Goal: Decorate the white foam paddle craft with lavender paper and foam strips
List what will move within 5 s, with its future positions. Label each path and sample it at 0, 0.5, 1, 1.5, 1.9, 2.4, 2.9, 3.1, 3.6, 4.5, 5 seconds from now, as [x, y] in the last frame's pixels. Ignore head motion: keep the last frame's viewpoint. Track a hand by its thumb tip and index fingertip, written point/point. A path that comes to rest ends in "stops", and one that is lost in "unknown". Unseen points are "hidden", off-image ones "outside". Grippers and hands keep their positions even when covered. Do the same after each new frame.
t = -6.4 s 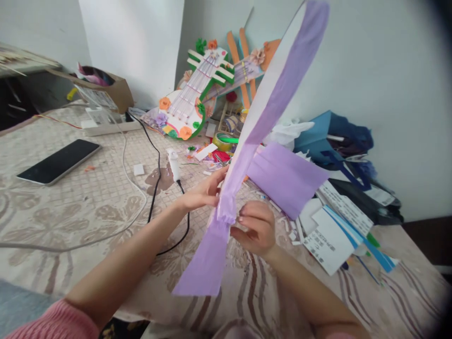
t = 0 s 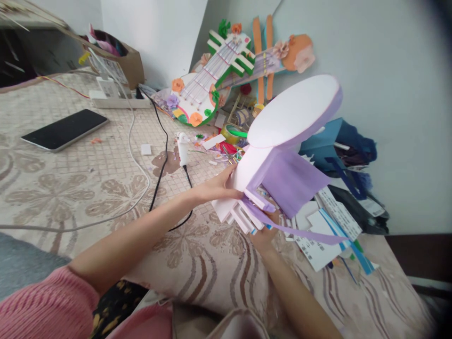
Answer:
white foam paddle craft with lavender paper edging: [263, 151] [268, 146] [275, 143] [273, 142] [268, 139] [272, 134] [273, 134] [273, 135] [275, 138] [275, 139] [252, 143]
right hand: [250, 213]/[252, 206] [255, 218]/[266, 210] [253, 228]/[255, 221] [254, 226]/[248, 223] [261, 205]/[262, 198] [264, 194]/[267, 184] [272, 196]/[272, 183] [277, 189]/[274, 185] [277, 190]/[274, 191] [269, 203]/[269, 186] [272, 173]/[269, 157]

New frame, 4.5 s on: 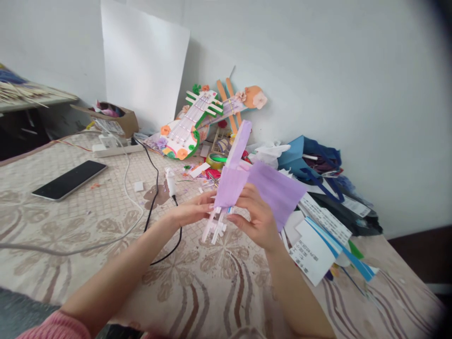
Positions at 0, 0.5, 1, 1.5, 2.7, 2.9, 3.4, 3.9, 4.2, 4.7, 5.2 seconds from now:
white foam paddle craft with lavender paper edging: [232, 168] [221, 171] [215, 154] [213, 152] [229, 164] [237, 170] [237, 170] [243, 168] stops
left hand: [215, 210]/[224, 201] [212, 196]/[223, 201] [210, 200]/[220, 189] [209, 201]/[219, 179] [208, 211]/[223, 187] [213, 218]/[225, 186] [213, 208]/[221, 186] [212, 193]/[222, 190] [216, 202]/[226, 207] [223, 217]/[227, 210] [224, 215]/[229, 209]
right hand: [228, 218]/[224, 205] [238, 193]/[236, 179] [227, 205]/[227, 207] [228, 220]/[228, 220] [233, 195]/[230, 185] [227, 203]/[224, 186] [228, 201]/[225, 187] [234, 193]/[233, 184] [234, 192]/[235, 184] stops

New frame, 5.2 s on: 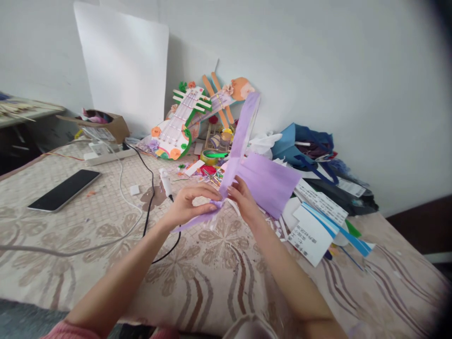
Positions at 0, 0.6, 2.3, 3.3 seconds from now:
white foam paddle craft with lavender paper edging: [235, 158] [239, 158] [231, 165] [222, 199]
left hand: [217, 207]/[222, 201] [220, 212]/[221, 210] [224, 214]/[235, 207] [182, 198]/[188, 195]
right hand: [227, 188]/[230, 175] [231, 185]/[232, 175] [229, 186]/[224, 188] [219, 212]/[222, 213]

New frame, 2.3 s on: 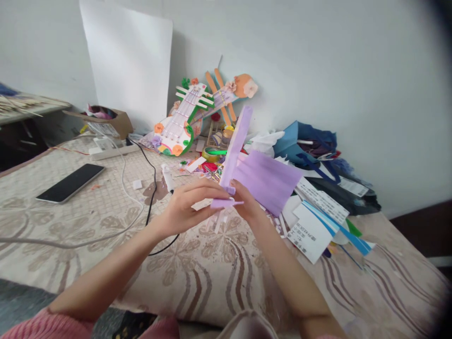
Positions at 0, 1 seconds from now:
white foam paddle craft with lavender paper edging: [232, 160] [222, 193]
left hand: [223, 207]/[233, 200] [183, 191]/[189, 188]
right hand: [229, 182]/[224, 184] [219, 207]/[222, 208]

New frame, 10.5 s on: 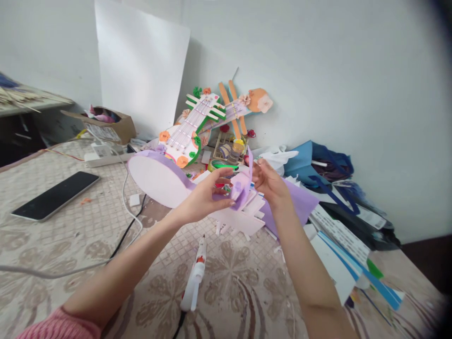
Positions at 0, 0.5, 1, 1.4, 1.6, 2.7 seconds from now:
white foam paddle craft with lavender paper edging: [189, 192] [189, 193] [186, 192] [184, 195] stops
left hand: [235, 203]/[235, 173] [235, 203]/[236, 174] [230, 195]/[235, 172] [229, 199]/[239, 182] [228, 199]/[239, 182] [227, 194]/[234, 178]
right hand: [258, 160]/[259, 165] [274, 184]/[272, 189] [270, 195]/[267, 192] [266, 189]/[264, 203] [261, 190]/[256, 194] [253, 196]/[258, 193]

